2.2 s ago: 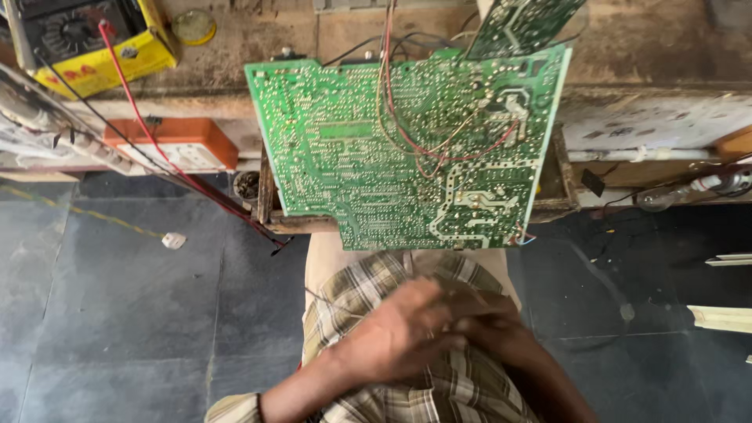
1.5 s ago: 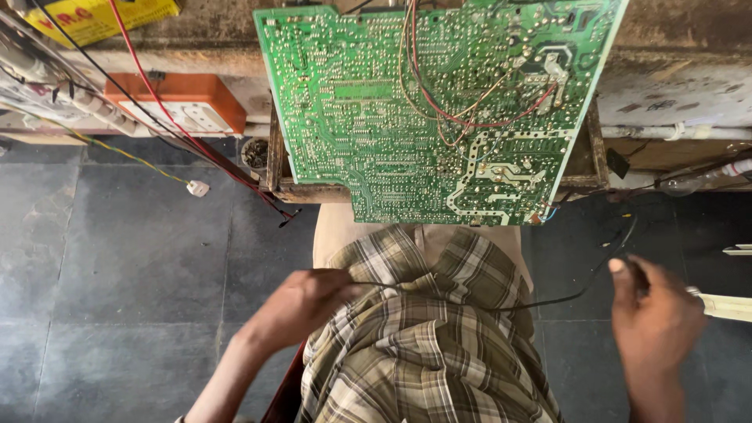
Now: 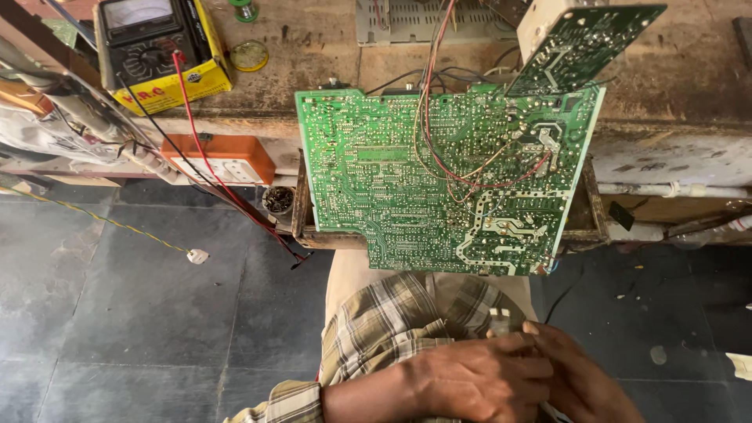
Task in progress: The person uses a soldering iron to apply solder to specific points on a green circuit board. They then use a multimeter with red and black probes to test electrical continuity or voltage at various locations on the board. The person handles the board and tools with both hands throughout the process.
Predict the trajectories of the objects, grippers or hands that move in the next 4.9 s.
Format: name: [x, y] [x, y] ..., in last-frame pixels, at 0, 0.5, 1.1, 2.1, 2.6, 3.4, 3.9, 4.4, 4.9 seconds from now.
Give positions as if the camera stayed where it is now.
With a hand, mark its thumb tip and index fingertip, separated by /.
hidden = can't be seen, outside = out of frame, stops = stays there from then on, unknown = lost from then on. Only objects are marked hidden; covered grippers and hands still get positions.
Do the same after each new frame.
black power cord with plug: [503, 329] [616, 404] [618, 287] [603, 308] [604, 297] [599, 291] stops
left hand: outside/[502, 409] [439, 335]/[445, 336] [407, 306]/[412, 295] [407, 303]/[412, 291] [410, 305]/[411, 296] [414, 301]/[418, 290] [415, 300]/[417, 289] [396, 292]/[378, 267] [398, 293]/[366, 255]
right hand: [538, 333]/[512, 339] outside/[744, 271] outside outside outside [733, 276]/[730, 275] [484, 318]/[480, 308] [519, 273]/[546, 262] [517, 270]/[544, 268]

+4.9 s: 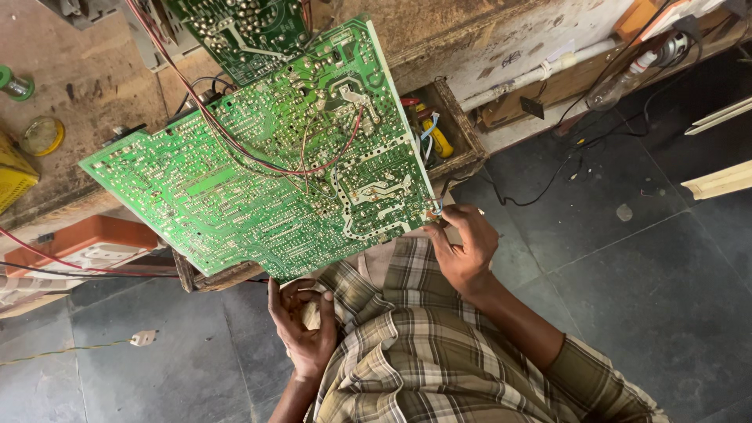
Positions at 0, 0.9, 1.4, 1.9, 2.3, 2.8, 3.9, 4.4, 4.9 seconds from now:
analog multimeter in yellow box: [12, 174] [12, 174] [12, 174] [12, 174] [12, 174] outside [2, 138] [12, 138] [12, 155]
left hand: [326, 294]/[271, 276] [331, 293]/[268, 273] [331, 295]/[267, 273] [267, 300]/[228, 292] outside [21, 171]/outside [12, 139]/outside [0, 124]/outside [124, 307]/[113, 305]
right hand: [424, 222]/[443, 211] [423, 222]/[440, 210] [429, 216]/[444, 212] [428, 234]/[438, 223] [413, 261]/[417, 250] [407, 263]/[407, 252] [416, 257]/[416, 250] [412, 260]/[414, 253] [408, 263]/[411, 255]

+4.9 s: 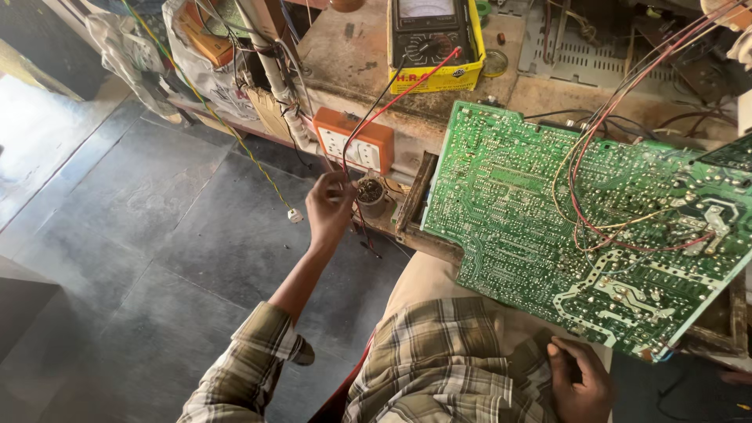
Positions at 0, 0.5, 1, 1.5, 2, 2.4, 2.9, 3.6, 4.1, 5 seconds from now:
red test probe with lead: [357, 217] [370, 235] [397, 274] [406, 292] [421, 306] [372, 282] [345, 272] [404, 274] [464, 309] [576, 376]
black test probe with lead: [369, 247] [381, 254] [404, 278] [433, 307] [456, 353] [445, 397] outside outside outside outside
left hand: [352, 184]/[346, 177] [372, 225]/[378, 223] [392, 295]/[392, 291] [434, 312]/[439, 303] [434, 302]/[447, 318] [408, 288]/[412, 309] [284, 196]/[302, 216] [327, 152]/[379, 170] [419, 176]/[432, 239] [473, 264]/[502, 287]
right hand: [552, 346]/[557, 342] [536, 357]/[538, 350] [464, 347]/[456, 334] [450, 333]/[443, 311] [476, 364]/[481, 358] [461, 411]/[468, 416] outside outside outside outside

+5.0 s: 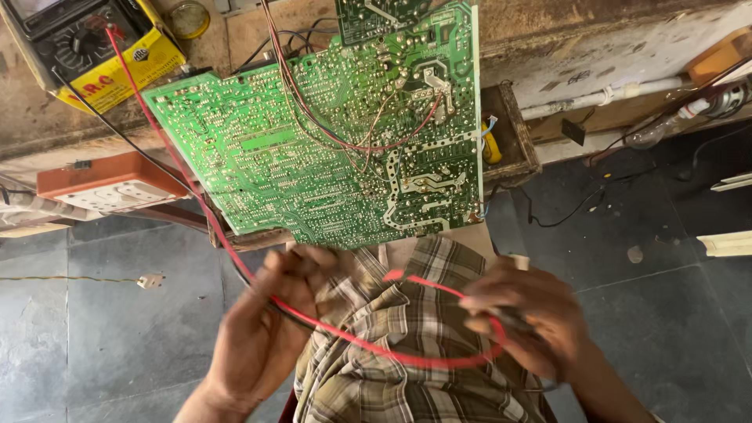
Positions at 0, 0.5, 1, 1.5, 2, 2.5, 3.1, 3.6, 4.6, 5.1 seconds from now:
red test probe with lead: [429, 286] [444, 361] [441, 323] [469, 281] [490, 295] [532, 252] [469, 269] [474, 242] [465, 231] [464, 239]
black test probe with lead: [517, 325] [467, 369] [464, 354] [432, 331] [426, 337] [333, 269] [392, 301] [374, 259] [382, 247] [379, 253]
left hand: [278, 262]/[307, 270] [260, 306]/[247, 290] [369, 389]/[389, 344] [426, 343]/[434, 323] [408, 364]/[409, 350] [305, 273]/[297, 261] [406, 318]/[392, 294] [398, 239]/[394, 221] [411, 228]/[407, 205] [404, 237]/[401, 216]
right hand: [465, 323]/[467, 307] [422, 357]/[431, 334] [439, 342]/[426, 318] [437, 342]/[426, 311] [480, 277]/[485, 266] [523, 254]/[525, 235] [452, 282]/[452, 264] [467, 248]/[468, 222] [460, 236]/[464, 219] [457, 242]/[460, 221]

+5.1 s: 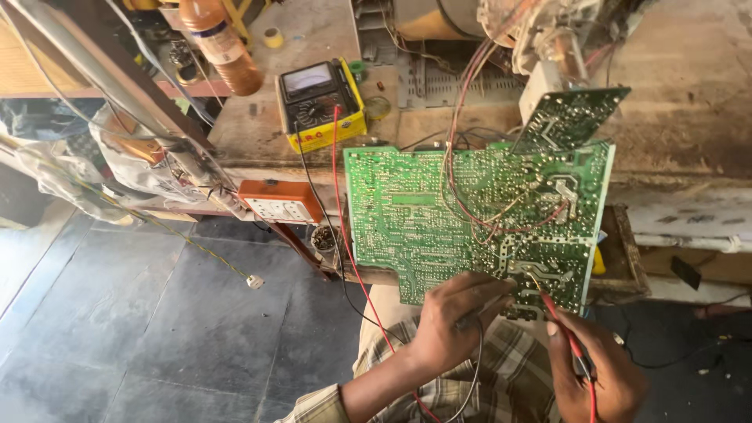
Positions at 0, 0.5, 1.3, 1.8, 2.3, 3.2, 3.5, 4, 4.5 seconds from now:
red test probe with lead: [562, 325] [563, 327] [557, 321] [560, 319] [561, 320] [509, 248] [510, 238] [526, 256] [555, 303]
black test probe with lead: [482, 308] [478, 313] [473, 316] [451, 300] [425, 264] [413, 261] [423, 225] [411, 139] [417, 282]
bundle of thin red and beige wires: [451, 182] [451, 182] [451, 182] [451, 182] [451, 182] [451, 182] [451, 182] [466, 142] [481, 161]
left hand: [507, 302]/[511, 282] [504, 307]/[506, 286] [503, 307]/[508, 286] [479, 290]/[479, 274] [449, 256]/[447, 239] [437, 257]/[434, 243] [449, 225]/[449, 214] [439, 130]/[434, 128] [439, 271]/[427, 261]
right hand: [553, 327]/[561, 307] [554, 328]/[563, 310] [553, 326]/[560, 307] [555, 325]/[565, 309] [557, 324]/[565, 307] [501, 247]/[504, 232] [503, 242]/[508, 225] [520, 262]/[527, 243] [549, 307]/[558, 291]

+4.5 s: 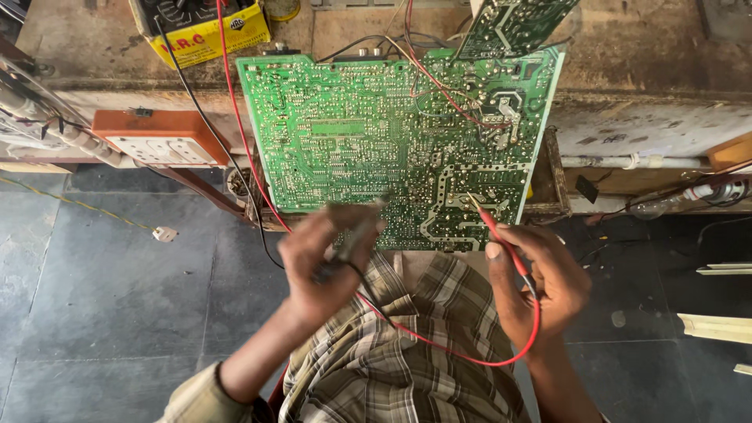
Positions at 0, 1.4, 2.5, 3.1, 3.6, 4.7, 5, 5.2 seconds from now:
red test probe with lead: [502, 240] [488, 234] [490, 234] [486, 231] [476, 205] [479, 206] [476, 201] [490, 209]
black test probe with lead: [356, 235] [387, 237] [385, 241] [384, 241] [382, 244] [391, 243] [382, 248] [384, 246]
left hand: [381, 218]/[367, 208] [410, 225]/[412, 201] [407, 229]/[408, 207] [406, 229]/[408, 205] [406, 229]/[408, 205] [413, 232]/[416, 212] stops
right hand: [496, 244]/[505, 227] [478, 241]/[489, 221] [483, 241]/[494, 222] [478, 238]/[487, 218] [470, 209]/[476, 191] [473, 206]/[476, 185] [472, 206]/[476, 189] [487, 214]/[493, 196]

